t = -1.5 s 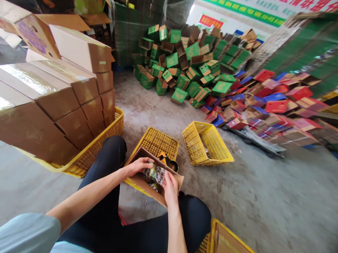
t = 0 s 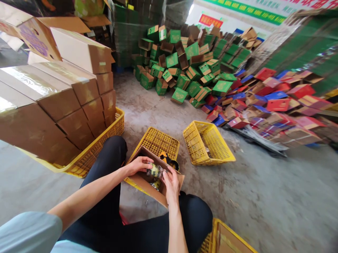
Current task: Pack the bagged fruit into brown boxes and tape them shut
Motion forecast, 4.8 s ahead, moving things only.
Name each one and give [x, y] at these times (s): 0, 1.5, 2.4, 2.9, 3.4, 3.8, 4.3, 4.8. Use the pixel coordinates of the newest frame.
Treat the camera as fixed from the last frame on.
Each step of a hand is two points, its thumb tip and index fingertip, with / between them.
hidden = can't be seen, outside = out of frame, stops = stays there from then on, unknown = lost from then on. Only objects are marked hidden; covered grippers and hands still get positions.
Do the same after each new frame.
left hand: [153, 167]/[153, 162] [154, 170]/[155, 164] [154, 175]/[155, 164] [154, 176]/[156, 162] [155, 171]/[156, 166] [154, 165]/[157, 164] [153, 172]/[156, 161] [154, 163]/[154, 167]
right hand: [164, 171]/[166, 166] [163, 172]/[161, 170] [157, 175]/[158, 172] [161, 174]/[161, 170] [164, 173]/[165, 166] [164, 175]/[164, 174] [169, 172]/[167, 166] [166, 172]/[166, 169]

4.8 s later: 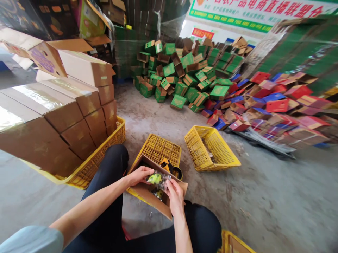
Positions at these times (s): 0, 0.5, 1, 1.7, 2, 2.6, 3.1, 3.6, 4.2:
clear bag of green fruit: hidden hidden hidden hidden hidden hidden [154, 183] [159, 182] [161, 181]
left hand: [155, 170]/[156, 175] [155, 169]/[156, 169] [154, 166]/[157, 175] [156, 175]/[154, 177] [154, 172]/[151, 175] [154, 175]/[154, 172] [153, 175]/[153, 172] [155, 183]/[159, 179] [156, 179]/[159, 178]
right hand: [168, 180]/[167, 177] [159, 183]/[164, 172] [154, 185]/[158, 174] [167, 179]/[164, 176] [165, 180]/[164, 176] [160, 193]/[156, 190] [158, 192]/[157, 192] [171, 180]/[167, 181] [168, 179]/[165, 179]

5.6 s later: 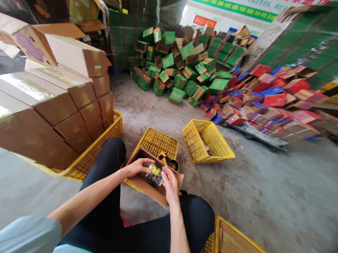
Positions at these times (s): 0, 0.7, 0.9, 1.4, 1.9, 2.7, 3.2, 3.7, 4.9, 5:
clear bag of green fruit: hidden hidden hidden hidden hidden hidden [151, 173] [151, 172] [157, 175] [156, 174]
left hand: [151, 172]/[155, 162] [153, 172]/[157, 163] [154, 175]/[158, 170] [153, 172]/[156, 162] [152, 168]/[154, 163] [150, 164]/[149, 161] [150, 165]/[149, 162] [147, 171]/[155, 160] [154, 172]/[157, 166] [153, 169]/[155, 168]
right hand: [163, 172]/[164, 166] [164, 172]/[162, 168] [164, 171]/[162, 168] [159, 173]/[161, 167] [157, 176]/[161, 164] [156, 182]/[154, 183] unknown

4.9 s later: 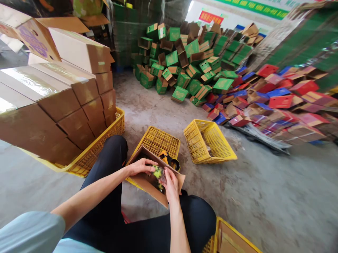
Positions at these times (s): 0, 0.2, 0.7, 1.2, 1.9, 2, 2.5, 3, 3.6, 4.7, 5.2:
clear bag of green fruit: hidden hidden hidden [147, 165] [152, 169] [154, 172] [155, 172] [156, 172] [156, 175] [156, 176] hidden
left hand: [155, 171]/[159, 165] [155, 168]/[156, 167] [152, 159]/[150, 162] [148, 172]/[146, 173] [145, 171]/[148, 172] [145, 172]/[150, 173] [153, 160]/[151, 160] [152, 170]/[151, 168] [154, 167]/[154, 164] unknown
right hand: [166, 169]/[165, 166] [165, 169]/[164, 165] [166, 170]/[163, 170] [167, 175]/[167, 168] [160, 173]/[161, 171] [159, 173]/[160, 171] [159, 173]/[159, 174] [164, 172]/[162, 171] [161, 176]/[162, 168] [161, 175]/[160, 172] [159, 172]/[161, 167]

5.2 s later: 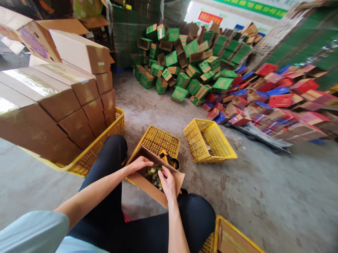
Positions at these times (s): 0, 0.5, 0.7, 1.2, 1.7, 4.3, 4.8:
left hand: [153, 163]/[150, 168] [155, 167]/[157, 165] [154, 173]/[155, 166] [154, 165]/[155, 169] [154, 164]/[155, 163] [149, 178]/[155, 174] [143, 179]/[153, 166]
right hand: [159, 171]/[161, 166] [159, 171]/[159, 171] [161, 170]/[160, 170] [162, 169]/[162, 167] [163, 171]/[164, 169] [155, 176]/[153, 174] [155, 168]/[155, 167]

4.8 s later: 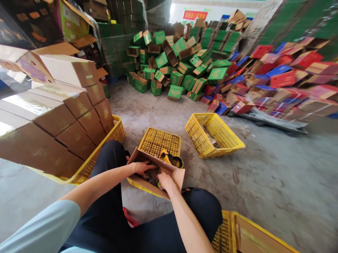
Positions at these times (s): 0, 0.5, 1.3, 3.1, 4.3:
left hand: [145, 181]/[154, 167] [146, 179]/[148, 167] [146, 179]/[147, 175] unknown
right hand: [156, 168]/[157, 167] [156, 179]/[156, 174] [155, 176]/[152, 175] [157, 185]/[155, 171] [157, 176]/[153, 172]

